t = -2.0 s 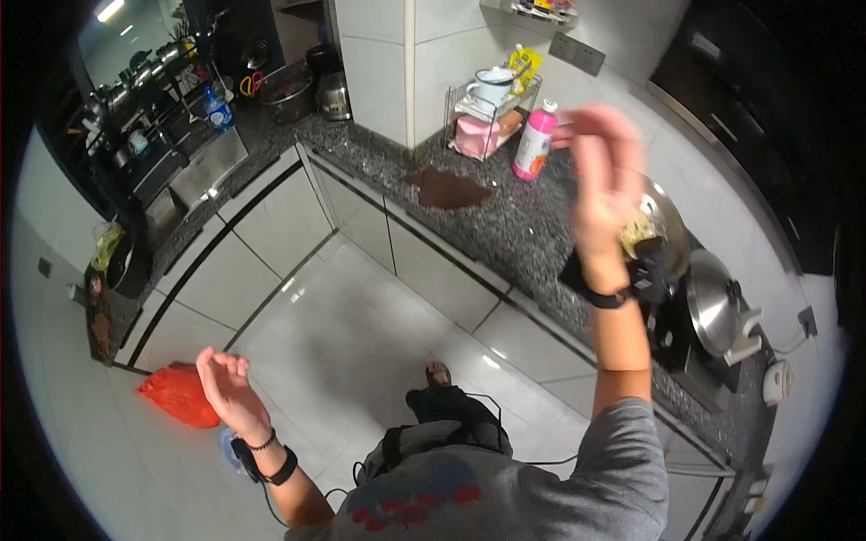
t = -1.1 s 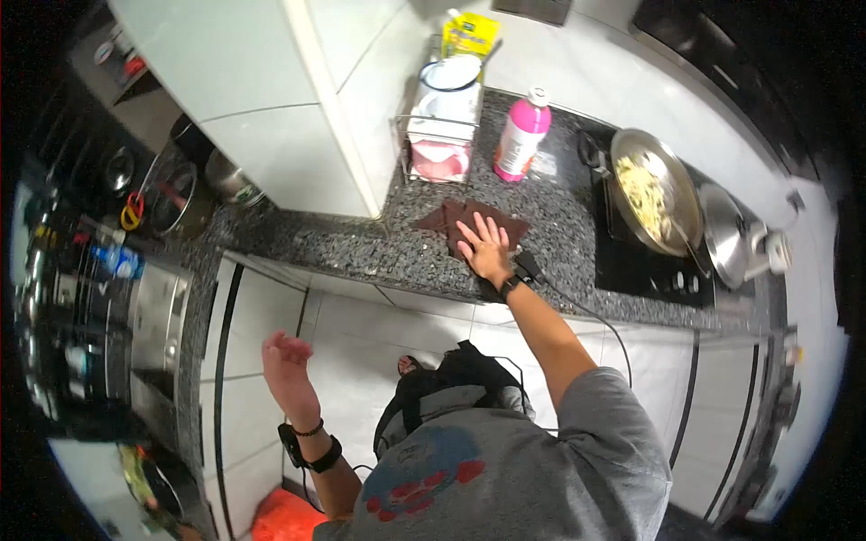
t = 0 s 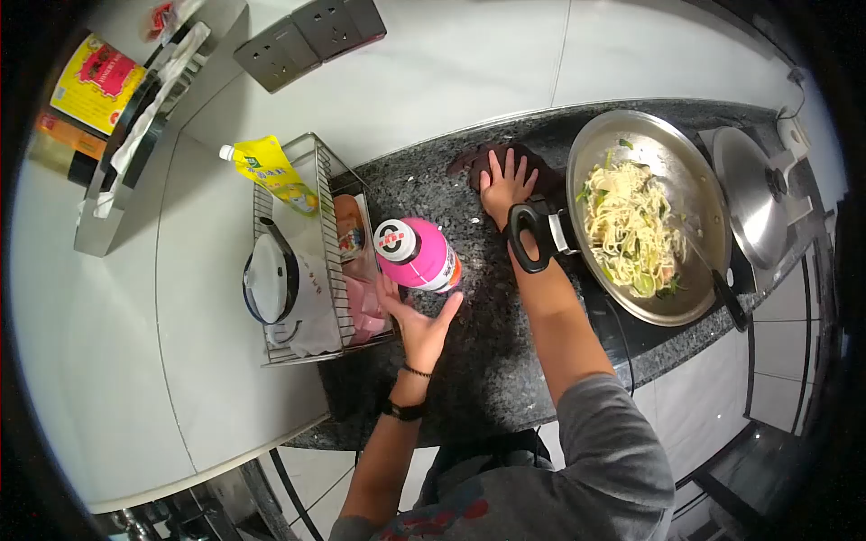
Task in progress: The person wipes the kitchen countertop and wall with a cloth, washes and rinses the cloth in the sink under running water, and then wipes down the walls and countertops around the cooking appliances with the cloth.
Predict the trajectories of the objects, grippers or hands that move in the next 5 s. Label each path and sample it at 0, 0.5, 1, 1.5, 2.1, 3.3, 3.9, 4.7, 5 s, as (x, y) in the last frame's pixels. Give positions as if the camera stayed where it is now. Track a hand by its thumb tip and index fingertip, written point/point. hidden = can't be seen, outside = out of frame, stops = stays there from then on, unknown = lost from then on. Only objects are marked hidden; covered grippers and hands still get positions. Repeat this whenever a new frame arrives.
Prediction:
dark brown cloth: (506, 168) (489, 210) (499, 364) (439, 225) (404, 192) (308, 132) (318, 147) (205, 22) (244, 62)
pink bottle with white cap: (418, 256) (426, 282) (413, 421) (360, 410) (354, 403) (350, 413) (346, 417) (340, 409) (342, 406)
left hand: (458, 296)/(384, 273) (468, 302)/(412, 275) (441, 439)/(399, 411) (393, 416)/(360, 396) (391, 410)/(355, 390) (387, 417)/(350, 399) (386, 420)/(352, 401) (382, 416)/(335, 395) (384, 411)/(337, 395)
right hand: (486, 174)/(493, 151) (483, 234)/(486, 206) (481, 397)/(479, 373) (417, 244)/(416, 218) (399, 183)/(399, 173) (312, 125)/(303, 114) (329, 128)/(325, 121) outside (266, 21)/(277, 4)

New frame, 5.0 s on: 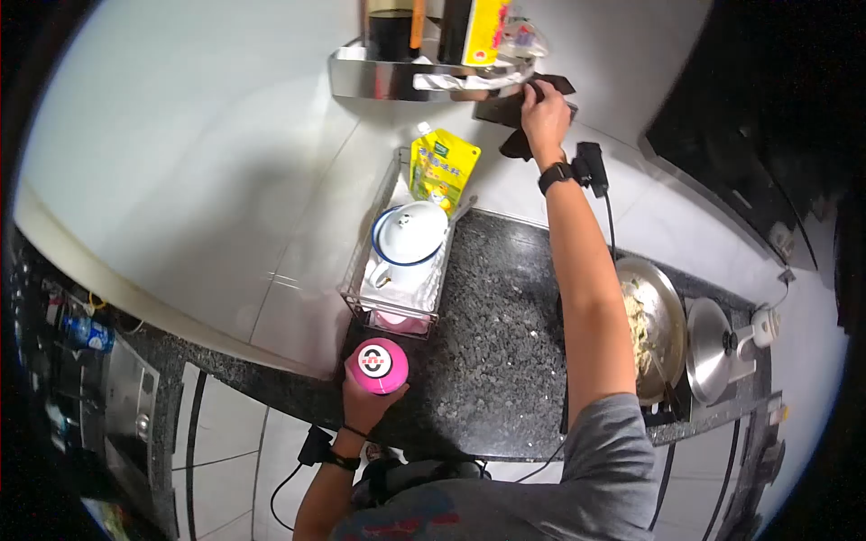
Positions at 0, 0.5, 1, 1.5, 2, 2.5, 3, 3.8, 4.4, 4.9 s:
dark brown cloth: (536, 111) (535, 105) (591, 109) (328, 65) (251, 72) (261, 90) (87, 170) (161, 524) (116, 491) (108, 475)
pink bottle with white cap: (377, 367) (381, 363) (380, 367) (397, 366) stops
left hand: (404, 389)/(370, 358) (405, 383)/(369, 352) (407, 384)/(363, 350) (396, 406)/(359, 369) (291, 441)/(276, 425) (273, 440)/(258, 424) (245, 448)/(243, 433) (170, 526)/(169, 513) (114, 499)/(114, 496) (104, 481)/(108, 479)
right hand: (528, 87)/(537, 82) (523, 90)/(528, 87) (610, 81)/(617, 79) (330, 41)/(326, 16) (249, 32)/(254, 6) (258, 57)/(263, 32) (74, 150)/(63, 108) (168, 536)/(158, 530) (71, 365)/(77, 362) (68, 309)/(69, 319)

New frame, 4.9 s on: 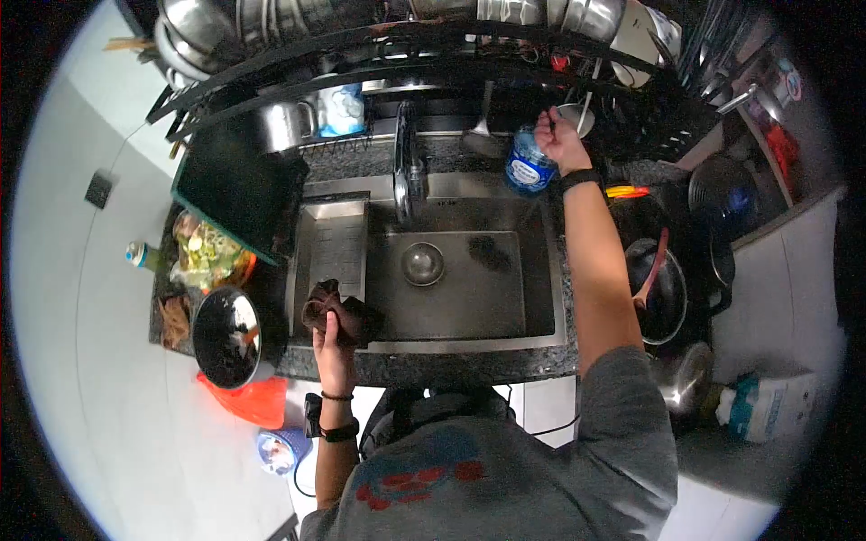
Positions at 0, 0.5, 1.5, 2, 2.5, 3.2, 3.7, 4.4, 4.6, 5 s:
dark brown cloth: (344, 314) (353, 292) (366, 282) (403, 258) (408, 265) (411, 248) (414, 275) (429, 281) (428, 277) (419, 267)
left hand: (327, 316)/(326, 304) (350, 300)/(343, 285) (362, 286)/(355, 271) (385, 244)/(390, 242) (401, 239)/(401, 236) (402, 236)/(414, 247) (410, 251)/(420, 271) (430, 276)/(427, 280) (438, 290)/(431, 298) (422, 270)/(418, 278)
right hand: (555, 104)/(545, 114) (550, 113)/(547, 127) (550, 112)/(542, 132) (396, 189)/(400, 185) (421, 248)/(415, 231) (404, 263)/(399, 251) (422, 253)/(417, 254) (427, 253)/(419, 258) (420, 251)/(417, 257) (412, 245)/(403, 251)

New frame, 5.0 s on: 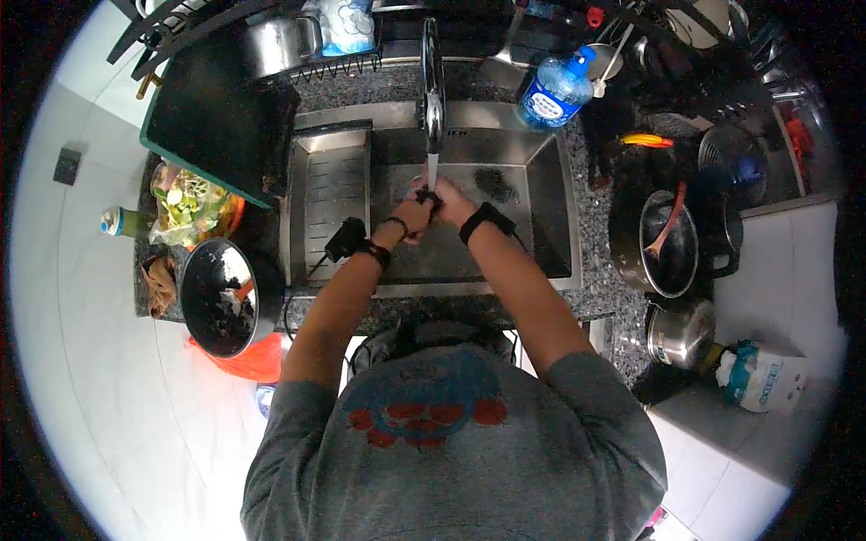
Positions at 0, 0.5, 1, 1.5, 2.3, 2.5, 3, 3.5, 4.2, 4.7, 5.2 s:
dark brown cloth: (429, 202) (427, 220) (440, 218) (437, 206) (424, 207) (427, 196) (432, 220) (443, 218) (443, 218) (433, 209) (450, 201)
left hand: (433, 205)/(428, 214) (439, 198)/(431, 205) (452, 229)/(438, 217) (425, 203)/(408, 203) (410, 174)/(401, 185) (421, 177)/(437, 185) (437, 196)/(443, 215) (437, 208)/(445, 199) (449, 228)/(446, 228) (428, 191)/(438, 196) (450, 200)/(451, 201)
right hand: (421, 177)/(409, 184) (443, 181)/(427, 196) (430, 198)/(448, 199) (466, 170)/(463, 192) (427, 192)/(430, 182) (423, 213)/(422, 199) (440, 201)/(437, 204) (465, 196)/(446, 197) (436, 190)/(440, 203) (443, 177)/(424, 182) (450, 177)/(440, 185)

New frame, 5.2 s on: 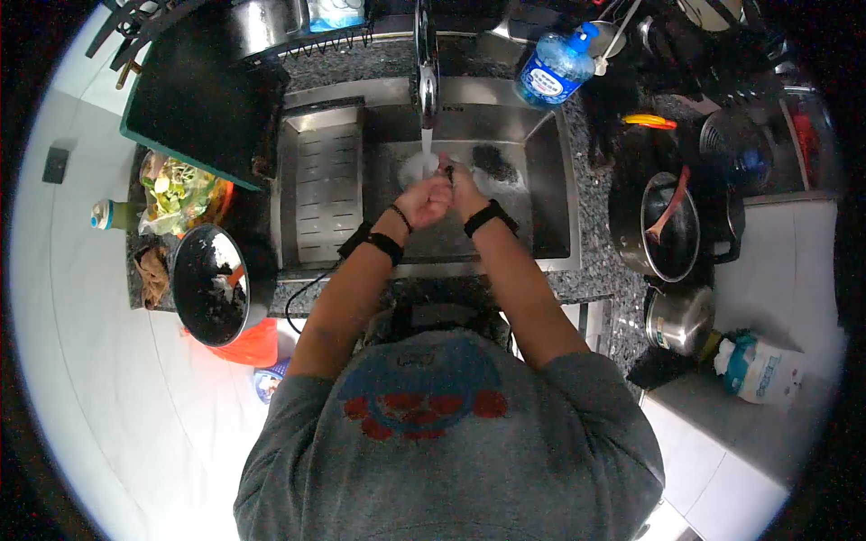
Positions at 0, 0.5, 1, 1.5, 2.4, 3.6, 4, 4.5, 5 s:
dark brown cloth: (445, 179) (441, 197) (416, 191) (410, 195) (343, 200) (402, 228) (410, 218) (407, 188) (401, 223)
small steel bowl: (421, 173) (421, 173) (421, 173) (421, 173) (419, 186) (428, 193) (420, 173) (430, 182) (407, 185)
left hand: (445, 178)/(446, 179) (451, 206)/(440, 205) (427, 200)/(404, 197) (402, 175)/(385, 174) (359, 197)/(357, 201) (404, 200)/(403, 209) (407, 190)/(407, 193) (419, 169)/(399, 176) (382, 163)/(393, 183)
right hand: (445, 154)/(435, 163) (436, 176)/(441, 182) (412, 115)/(415, 97) (420, 114)/(417, 100) (436, 195)/(440, 189) (445, 195)/(443, 206) (417, 147)/(415, 146) (425, 181)/(427, 175) (402, 177)/(408, 174)

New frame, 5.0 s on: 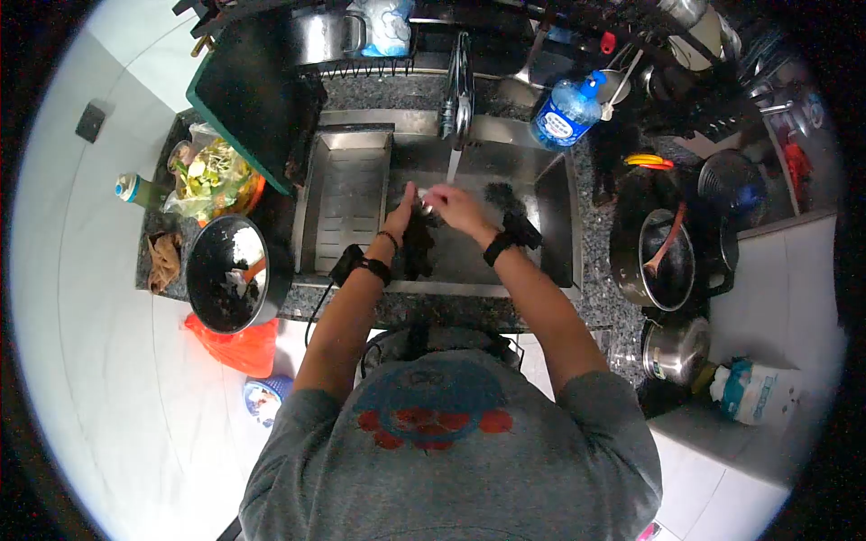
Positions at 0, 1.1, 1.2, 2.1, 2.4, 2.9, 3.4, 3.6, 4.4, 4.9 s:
dark brown cloth: (418, 243) (438, 250) (438, 248) (454, 214) (451, 222) (440, 204) (443, 188) (434, 209) (436, 213) (445, 220)
small steel bowl: (430, 206) (445, 203) (454, 203) hidden hidden outside hidden hidden hidden hidden
left hand: (407, 185)/(413, 206) (433, 225)/(423, 225) (436, 216)/(428, 216) (461, 202)/(452, 198) (462, 199)/(450, 192) (443, 204)/(437, 194) (446, 185)/(442, 186) (442, 185)/(439, 182) (436, 183)/(450, 198) (459, 205)/(460, 219)
right hand: (427, 197)/(431, 196) (463, 210)/(468, 216) (464, 221)/(462, 218) unknown

